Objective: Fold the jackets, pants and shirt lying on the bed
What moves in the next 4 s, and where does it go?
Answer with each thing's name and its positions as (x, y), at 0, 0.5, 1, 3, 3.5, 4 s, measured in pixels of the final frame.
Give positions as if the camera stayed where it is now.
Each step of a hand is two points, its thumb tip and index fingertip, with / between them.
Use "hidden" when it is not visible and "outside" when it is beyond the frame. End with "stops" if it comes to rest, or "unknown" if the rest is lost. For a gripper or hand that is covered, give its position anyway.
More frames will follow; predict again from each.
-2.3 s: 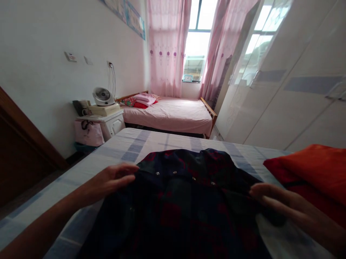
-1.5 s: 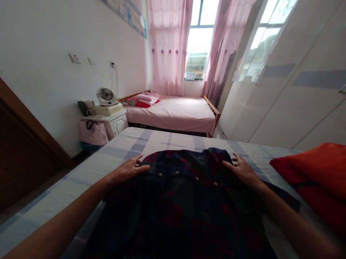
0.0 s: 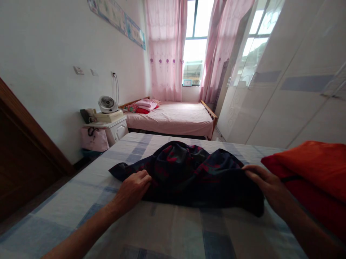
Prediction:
dark navy, red and green patterned shirt: (192, 176) (196, 213) (190, 209) (192, 199) (192, 197) (196, 197)
left hand: (150, 182)/(151, 185) (141, 193)/(144, 190) (141, 157)/(142, 157) (153, 194)/(157, 189) unknown
right hand: (249, 172)/(241, 170) (287, 208)/(280, 206) (239, 180)/(240, 184) unknown

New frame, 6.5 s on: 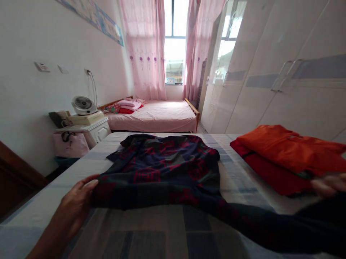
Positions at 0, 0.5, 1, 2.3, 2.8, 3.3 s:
dark navy, red and green patterned shirt: (165, 173) (169, 180) (168, 180) (167, 180) (166, 181) (162, 160)
left hand: (98, 183)/(100, 176) (118, 182)/(123, 174) (113, 175)/(116, 168) (116, 220)/(124, 210) (97, 216)/(107, 204) (109, 160)/(113, 159)

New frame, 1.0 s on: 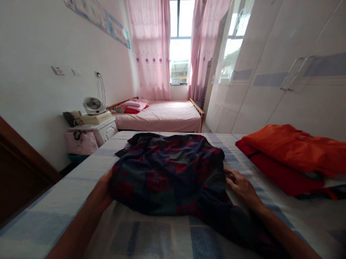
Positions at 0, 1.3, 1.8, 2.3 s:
dark navy, red and green patterned shirt: (173, 176) (172, 176) (171, 177) (168, 156)
left hand: (122, 169)/(125, 163) (125, 210)/(132, 201) (107, 205)/(116, 196) (118, 155)/(121, 155)
right hand: (228, 177)/(223, 171) (232, 146)/(231, 142) (270, 248)/(251, 226) (232, 127)/(227, 123)

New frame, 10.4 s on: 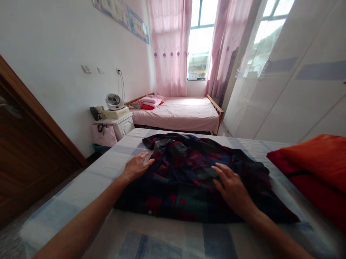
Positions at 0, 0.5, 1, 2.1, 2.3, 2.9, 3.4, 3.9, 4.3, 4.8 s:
dark navy, red and green patterned shirt: (195, 178) (187, 181) (188, 180) (182, 174) (177, 172) (175, 175) (174, 174) (174, 174) (173, 174) (171, 173)
left hand: (153, 161)/(151, 156) (135, 151)/(137, 154) (140, 154)/(140, 150) (212, 212)/(217, 193) (211, 204)/(216, 193) (211, 205)/(214, 187) (208, 196)/(213, 187) stops
right hand: (217, 179)/(213, 169) (213, 184)/(209, 175) (214, 183)/(209, 174) (215, 157)/(213, 156) (214, 154)/(214, 157) (214, 146)/(215, 148) (211, 135)/(211, 137) (192, 136)/(191, 137) (175, 141)/(175, 142) (169, 139)/(165, 137)

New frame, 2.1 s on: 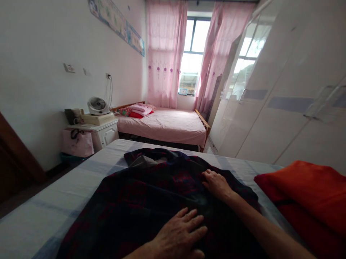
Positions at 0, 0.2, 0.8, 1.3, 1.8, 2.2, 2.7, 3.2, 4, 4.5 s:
dark navy, red and green patterned shirt: (168, 201) (161, 199) (159, 202) (158, 200) (159, 201) (156, 202) (155, 201) (162, 203) (178, 210) (178, 215)
left hand: outside/(209, 230) (201, 247)/(207, 229) (202, 251)/(205, 221) (198, 235)/(204, 221) (198, 236)/(204, 222) (199, 237)/(204, 221) (200, 236)/(204, 221) (203, 252)/(205, 220) (106, 221)/(103, 217) (95, 206)/(99, 205)
right hand: (204, 180)/(203, 178) (204, 175)/(203, 178) (204, 165)/(204, 168) (200, 153)/(200, 155) (181, 153)/(180, 154) (162, 159)/(162, 159) (155, 156)/(152, 152) (213, 179)/(209, 167) (262, 233)/(253, 218) (268, 231)/(261, 230)

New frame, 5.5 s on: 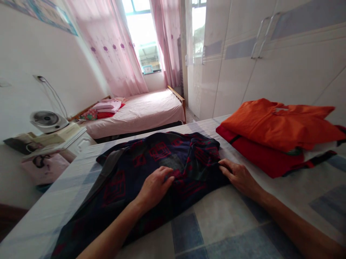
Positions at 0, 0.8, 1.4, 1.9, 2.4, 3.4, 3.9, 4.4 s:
dark navy, red and green patterned shirt: (151, 176) (154, 172) (157, 172) (160, 175) (156, 175) (151, 180) (157, 173) (153, 174)
left hand: (173, 176)/(175, 172) (180, 154)/(181, 156) (167, 173)/(167, 175) (68, 225)/(72, 221) (69, 234)/(73, 231) outside/(22, 258) (72, 207)/(74, 207) (61, 229)/(60, 205)
right hand: (220, 167)/(215, 166) (221, 163)/(219, 166) (222, 165)/(220, 162) (211, 164)/(207, 156) (184, 167)/(181, 164) (187, 163)/(184, 162) (183, 158)/(180, 154) (185, 157)/(184, 157)

